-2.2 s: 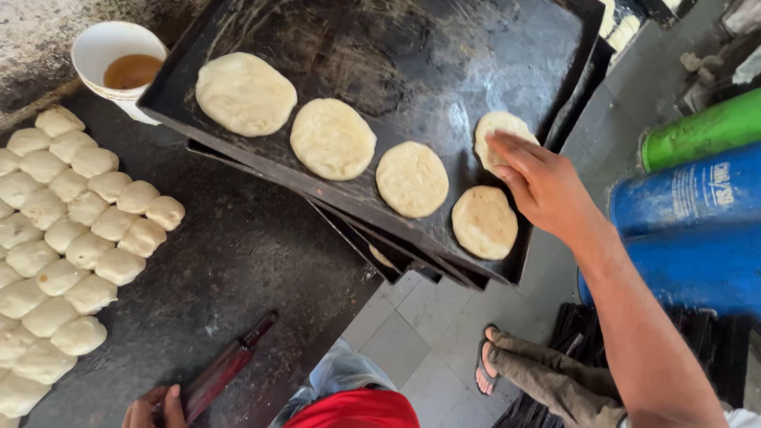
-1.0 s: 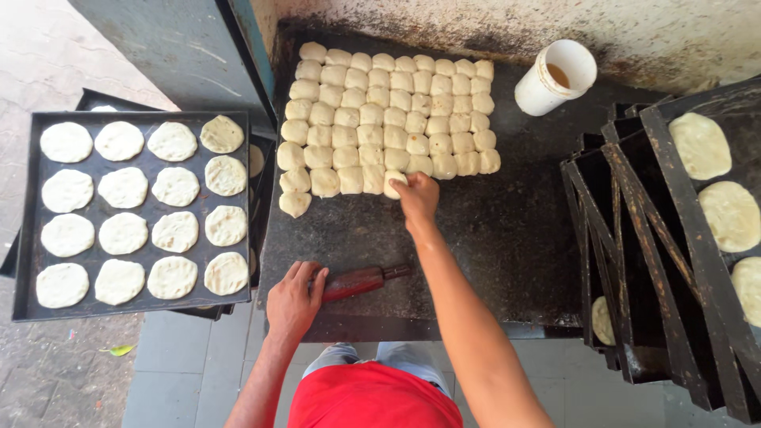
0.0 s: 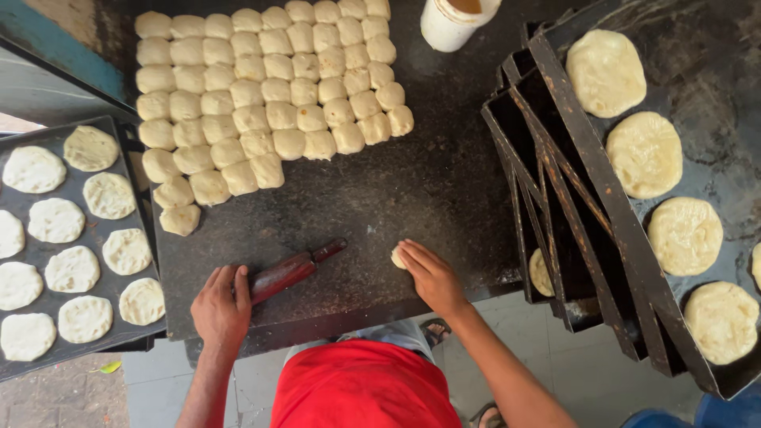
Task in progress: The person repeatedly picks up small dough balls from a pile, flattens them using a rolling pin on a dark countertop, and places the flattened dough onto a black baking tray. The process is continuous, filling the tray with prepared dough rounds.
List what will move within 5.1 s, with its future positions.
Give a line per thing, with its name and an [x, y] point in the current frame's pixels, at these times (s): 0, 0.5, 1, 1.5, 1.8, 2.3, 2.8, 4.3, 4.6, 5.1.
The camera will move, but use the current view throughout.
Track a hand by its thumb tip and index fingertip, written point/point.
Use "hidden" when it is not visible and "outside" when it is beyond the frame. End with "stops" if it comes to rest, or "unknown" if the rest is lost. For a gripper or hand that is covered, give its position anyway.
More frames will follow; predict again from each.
dark red wooden rolling pin: [281, 276] [281, 276] [339, 259] [381, 253] [368, 293] [333, 295] [298, 277] stops
pale dough piece: [402, 257] [374, 254] [383, 253] [380, 240] [381, 249] [409, 255] outside hidden [748, 184] [748, 184]
pale dough piece: [268, 171] [268, 171] [268, 171] [268, 171] [268, 171] [268, 171] [268, 171] [283, 189] [402, 255] [413, 267]
left hand: [241, 267]/[240, 273] [251, 263]/[251, 267] [297, 250]/[293, 252] [358, 234]/[345, 240] [348, 296]/[334, 284] [306, 296]/[291, 289] [291, 273]/[281, 269] [243, 280]/[240, 280] [244, 278]/[244, 280] [244, 270]/[243, 275]
right hand: [411, 266]/[399, 251] [339, 316]/[361, 251] [395, 277]/[407, 248] [412, 231]/[419, 241] [387, 242]/[395, 230] [421, 259]/[431, 223] outside [291, 185]/[300, 168] [415, 254]/[421, 237] [412, 287]/[411, 257]

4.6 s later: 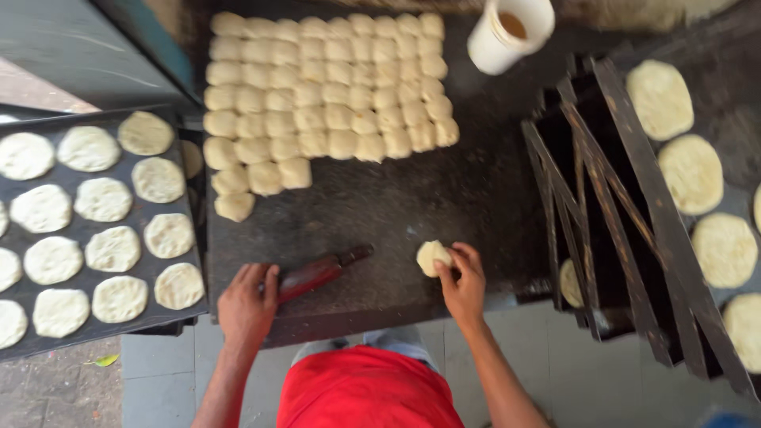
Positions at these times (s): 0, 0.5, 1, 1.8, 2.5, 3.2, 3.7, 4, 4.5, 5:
dark red wooden rolling pin: [308, 276] [308, 276] [308, 276] [400, 234] [369, 299] [324, 279] stops
pale dough piece: [433, 258] [441, 271] [407, 266] [419, 242] [407, 254] [586, 276] outside [756, 144] stops
left hand: [274, 268]/[272, 270] [274, 260]/[271, 264] [279, 260]/[279, 261] [390, 194]/[376, 205] [348, 294]/[338, 288] [327, 284]/[322, 284] [312, 262]/[310, 262] [309, 268]/[306, 269] [296, 270]/[291, 273] [268, 277]/[266, 280]
right hand: [441, 259]/[447, 244] [433, 292]/[436, 262] [380, 309]/[400, 259] [442, 217]/[448, 231] [409, 252]/[411, 242] [626, 278]/[642, 223] [759, 175]/[758, 142] outside outside [311, 166]/[322, 160]

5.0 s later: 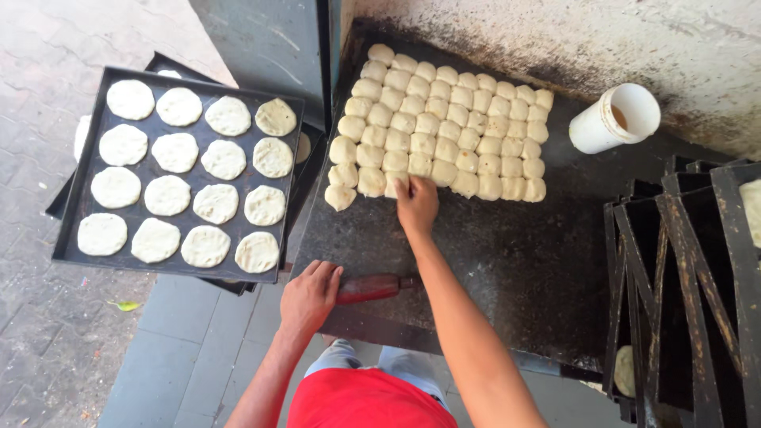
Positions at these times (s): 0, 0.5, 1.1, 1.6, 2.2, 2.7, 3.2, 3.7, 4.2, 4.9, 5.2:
dark red wooden rolling pin: [365, 288] [365, 288] [365, 288] [365, 288] [448, 295] [441, 325] [421, 321] [386, 291] stops
pale dough piece: [396, 185] [510, 302] [496, 320] [470, 301] [479, 293] [467, 295] [474, 292] outside outside outside outside
left hand: [340, 270]/[335, 273] [346, 267]/[342, 269] [354, 262]/[349, 265] [361, 262]/[355, 266] [466, 257]/[452, 258] [451, 318]/[440, 310] [424, 311]/[414, 294] [406, 288]/[399, 277] [403, 283]/[398, 275] [365, 273]/[356, 268] [360, 272]/[353, 270]
right hand: [398, 184]/[409, 182] [506, 301]/[516, 289] [490, 331]/[491, 309] [420, 340]/[463, 291] [503, 291]/[500, 294] [489, 303]/[495, 303] [477, 289]/[486, 275] outside outside [437, 208]/[433, 207] [359, 178]/[372, 179]

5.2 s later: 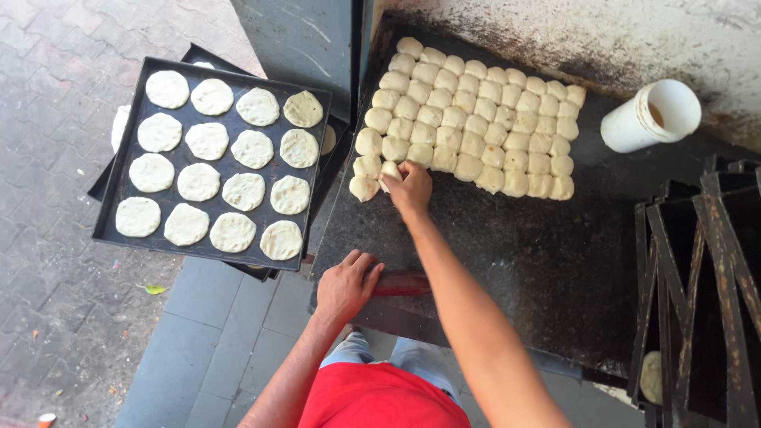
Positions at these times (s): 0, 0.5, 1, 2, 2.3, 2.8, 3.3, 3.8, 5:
dark red wooden rolling pin: [396, 283] [396, 283] [396, 283] [448, 301] [470, 274] [431, 337] [382, 284] stops
pale dough piece: [390, 176] [523, 307] [522, 324] [490, 299] [491, 297] [476, 296] [551, 342] outside hidden
left hand: [381, 267]/[373, 265] [376, 267]/[370, 267] [379, 262]/[374, 264] [460, 279]/[449, 278] [495, 235]/[473, 239] [445, 330]/[438, 314] [409, 294]/[402, 283] [398, 260]/[392, 255] [366, 263]/[357, 261]
right hand: [380, 174]/[394, 176] [526, 309]/[534, 294] [508, 334]/[511, 310] [527, 320]/[524, 309] [529, 277]/[527, 293] [482, 296]/[486, 293] [570, 349]/[590, 321] outside [384, 188]/[390, 191]

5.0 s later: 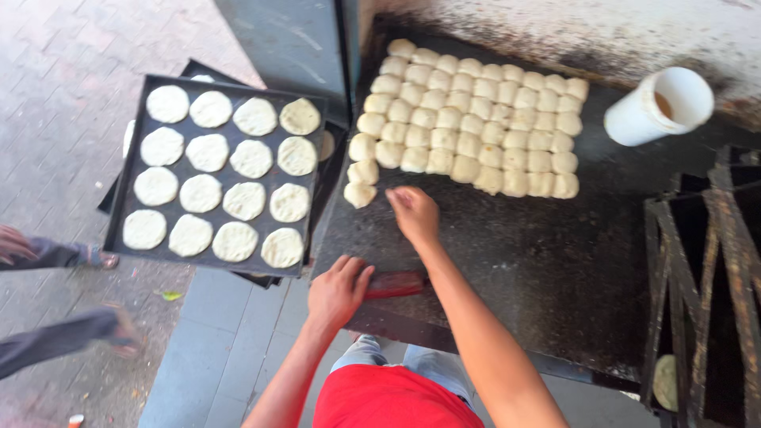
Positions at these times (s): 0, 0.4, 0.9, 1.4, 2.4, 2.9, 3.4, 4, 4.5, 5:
dark red wooden rolling pin: [391, 284] [391, 284] [391, 284] [391, 284] [458, 295] [464, 312] [426, 319] [394, 289] stops
pale dough piece: [363, 172] [392, 232] [500, 315] [494, 302] [495, 292] [498, 289] [490, 296] outside outside outside
left hand: [370, 269]/[363, 267] [369, 268]/[362, 267] [374, 266]/[370, 269] [373, 264]/[369, 268] [459, 270]/[448, 269] [479, 292]/[462, 289] [436, 319]/[424, 300] [408, 295]/[397, 286] [410, 275]/[403, 270] [423, 283]/[414, 279]
right hand: [388, 192]/[395, 195] [401, 235]/[412, 223] [481, 325]/[488, 314] [492, 312]/[488, 294] [531, 309]/[528, 302] [526, 310]/[526, 319] [494, 298]/[496, 286] outside outside outside

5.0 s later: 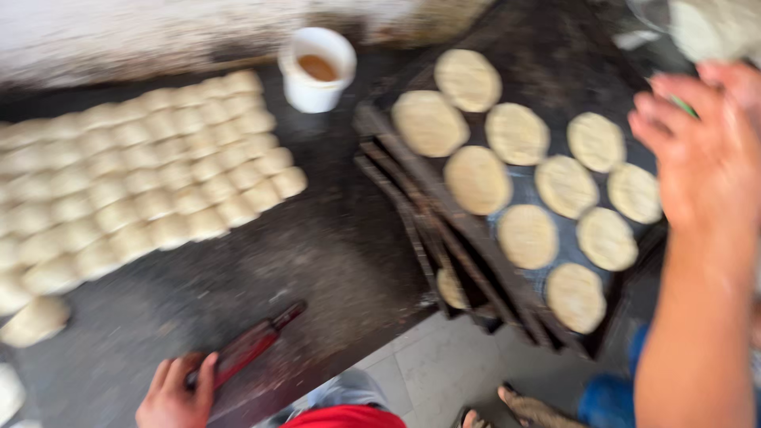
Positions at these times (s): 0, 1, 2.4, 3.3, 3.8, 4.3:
dark red wooden rolling pin: [245, 351] [245, 351] [245, 351] [296, 321] [311, 331] [275, 365]
pale dough piece: [36, 321] [222, 334] [276, 326] [295, 316] [290, 311] [299, 314]
left hand: [210, 357]/[199, 360] [125, 404]/[120, 410] [127, 390]/[129, 392] [232, 337]/[223, 344] [270, 342]/[255, 341] [223, 405]/[202, 392]
right hand: [732, 109]/[705, 93] [256, 316]/[252, 291] [262, 402]/[273, 325] [325, 313]/[326, 303] [327, 315]/[331, 317] [314, 318]/[310, 307]

